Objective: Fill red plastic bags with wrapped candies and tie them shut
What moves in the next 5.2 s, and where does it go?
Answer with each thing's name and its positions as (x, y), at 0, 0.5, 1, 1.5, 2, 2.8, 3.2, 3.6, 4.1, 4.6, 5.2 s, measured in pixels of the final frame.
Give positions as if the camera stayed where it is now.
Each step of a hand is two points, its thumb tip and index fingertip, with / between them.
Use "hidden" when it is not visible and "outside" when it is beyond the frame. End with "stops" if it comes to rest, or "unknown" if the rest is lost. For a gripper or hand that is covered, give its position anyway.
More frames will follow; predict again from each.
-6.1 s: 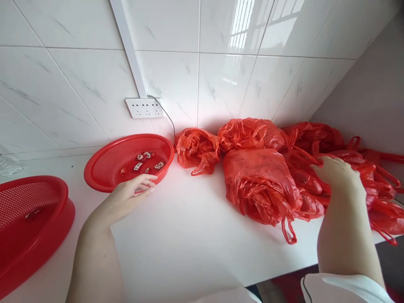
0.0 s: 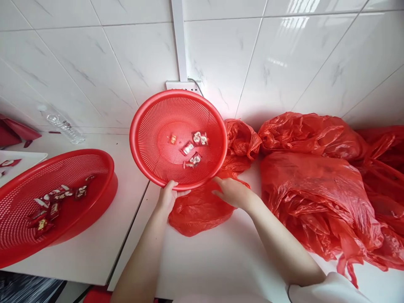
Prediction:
red plastic colander basket: (179, 140) (192, 129) (193, 133) (204, 140) (185, 135) (189, 135) (188, 135) (195, 136) (195, 136) (186, 133) (204, 137)
small orange wrapped candy: hidden hidden hidden (209, 169) (214, 204) (214, 204) (214, 204) (214, 204) (214, 204) (214, 204) hidden
dark red wrapped candy: hidden hidden hidden hidden hidden (208, 173) (209, 179) (206, 205) (206, 205) (206, 205) hidden
red candy with white label: hidden hidden hidden hidden hidden hidden hidden hidden (203, 177) (209, 202) (209, 202)
left hand: (179, 182)/(179, 180) (188, 187)/(188, 174) (189, 186)/(191, 174) (195, 189)/(199, 180) (187, 184)/(188, 172) (188, 186)/(189, 172) (188, 185)/(190, 174) (192, 187)/(192, 174) (192, 186)/(192, 173) (188, 185)/(186, 171) (194, 188)/(196, 179)
right hand: (214, 192)/(212, 182) (211, 177)/(211, 169) (206, 186)/(195, 182) (211, 175)/(212, 158) (215, 181)/(209, 181) (210, 171)/(206, 167) (211, 180)/(207, 175) (210, 180)/(202, 174) (207, 177)/(201, 172) (214, 170)/(211, 175) (221, 163)/(218, 156)

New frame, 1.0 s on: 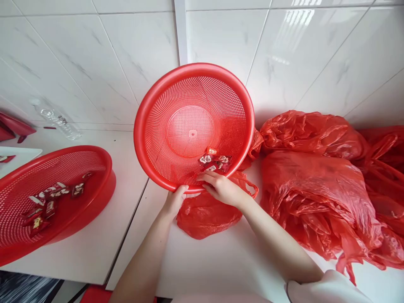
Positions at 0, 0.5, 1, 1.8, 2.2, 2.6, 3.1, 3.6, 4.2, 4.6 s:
red plastic colander basket: (194, 130) (204, 137) (184, 132) (189, 132) (187, 131) (195, 133) (194, 133) (186, 130) (204, 134) (186, 130)
small orange wrapped candy: hidden (210, 167) (215, 203) (215, 203) (215, 203) (215, 203) (215, 203) (215, 203) hidden hidden
dark red wrapped candy: hidden hidden hidden (208, 171) (210, 177) (206, 204) (206, 204) (206, 204) hidden hidden
red candy with white label: hidden hidden hidden hidden hidden hidden (204, 175) (210, 201) stops
left hand: (189, 184)/(191, 172) (195, 187)/(199, 178) (187, 182)/(187, 170) (188, 184)/(189, 170) (188, 183)/(190, 171) (192, 185)/(192, 172) (192, 184)/(192, 171) (188, 183)/(186, 169) (194, 187)/(196, 177) (188, 183)/(187, 171)
right hand: (206, 184)/(195, 180) (212, 174)/(213, 156) (216, 179)/(209, 179) (211, 169)/(207, 165) (212, 179)/(208, 173) (210, 178)/(202, 172) (208, 175)/(201, 170) (215, 168)/(211, 173) (223, 160)/(219, 153) (222, 164)/(217, 159)

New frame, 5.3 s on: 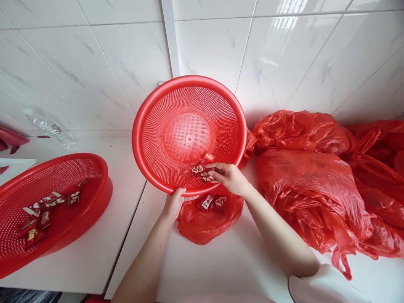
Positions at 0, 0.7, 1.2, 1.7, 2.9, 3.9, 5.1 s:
red plastic colander basket: (189, 136) (192, 135) (188, 135) (180, 132) (172, 126) (228, 99) (37, 250)
red plastic colander basket: (50, 210) (50, 210) (50, 210) (50, 210) (50, 210) (12, 226) hidden
dark red patterned candy: (208, 177) (226, 200) stops
dark red and white candy: hidden (198, 170) (204, 182) (208, 194) (222, 223) stops
orange wrapped candy: hidden hidden hidden hidden (213, 182) (209, 221) (209, 221)
left hand: (187, 187)/(188, 177) (188, 188)/(189, 175) (187, 187)/(189, 180) (183, 186)/(186, 177) (179, 185)/(177, 172) (105, 203)/(96, 195) unknown
right hand: (210, 174)/(203, 170) (207, 176)/(203, 176) (204, 186)/(198, 183) (207, 182)/(209, 192) (214, 180)/(210, 181) (247, 155)/(257, 146) (183, 223)/(184, 202)

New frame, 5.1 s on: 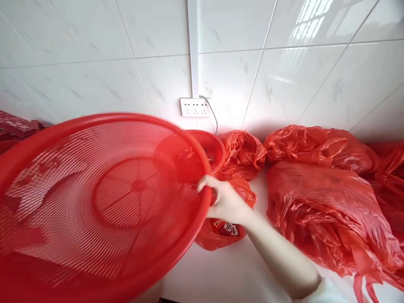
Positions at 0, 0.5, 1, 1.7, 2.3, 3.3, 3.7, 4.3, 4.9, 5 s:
red plastic colander basket: (104, 206) (82, 213) (91, 192) stops
red plastic bag: (225, 221) (225, 221) (225, 221) (230, 199) (223, 206) (215, 198) (221, 205) (227, 183) (231, 198) (231, 200)
right hand: (197, 212)/(199, 195) (127, 226)/(132, 206) (190, 203)/(188, 197) (298, 156)/(304, 148) (249, 167)/(235, 155) (229, 169)/(220, 157) (229, 174)/(224, 169) (263, 165)/(259, 161) (281, 185)/(269, 183) (241, 205)/(231, 182)

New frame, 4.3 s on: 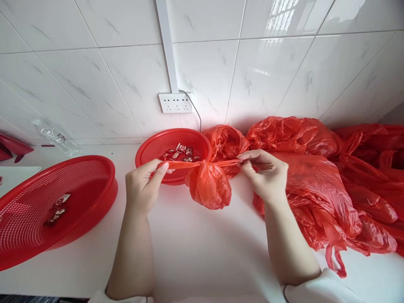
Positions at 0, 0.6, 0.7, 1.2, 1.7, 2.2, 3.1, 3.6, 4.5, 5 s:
red plastic bag: (210, 183) (217, 197) (216, 200) (319, 180) outside hidden hidden hidden hidden hidden
red plastic bag: hidden hidden hidden (223, 163) (223, 163) (224, 164) (205, 175) (202, 191) (213, 200) (209, 193)
left hand: (166, 164)/(171, 170) (176, 184)/(176, 193) (179, 189)/(181, 184) (176, 182)/(176, 175) unknown
right hand: (244, 162)/(239, 158) (262, 179)/(251, 179) (226, 203)/(216, 181) (373, 184)/(343, 160) (385, 154)/(396, 159) (242, 161)/(237, 158) (233, 153)/(230, 153) (212, 188)/(205, 168) (239, 159)/(228, 174) (235, 217)/(217, 219)

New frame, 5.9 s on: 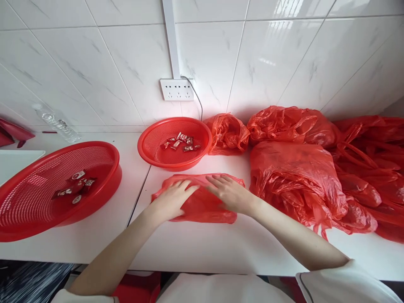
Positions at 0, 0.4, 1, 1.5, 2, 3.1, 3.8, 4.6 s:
red plastic colander basket: (175, 144) (175, 144) (175, 142) (174, 127) (181, 125) (188, 127) (179, 125) (183, 127)
small red wrapped candy: hidden hidden hidden hidden (190, 165) (212, 197) (212, 197) hidden
dark red and gold candy: hidden hidden hidden hidden hidden (203, 173) (203, 173) (209, 192)
left hand: (182, 207)/(200, 188) (185, 209)/(192, 182) (170, 164)/(176, 165) (177, 173)/(181, 168) (181, 174)/(184, 168) (185, 175)/(187, 168) (180, 173)/(182, 163) (182, 174)/(188, 167)
right hand: (219, 206)/(206, 189) (225, 206)/(209, 179) (210, 179)/(201, 169) (217, 163)/(210, 160) (201, 176)/(197, 165) (199, 177)/(191, 169) (206, 166)/(200, 173) (203, 161)/(204, 158)

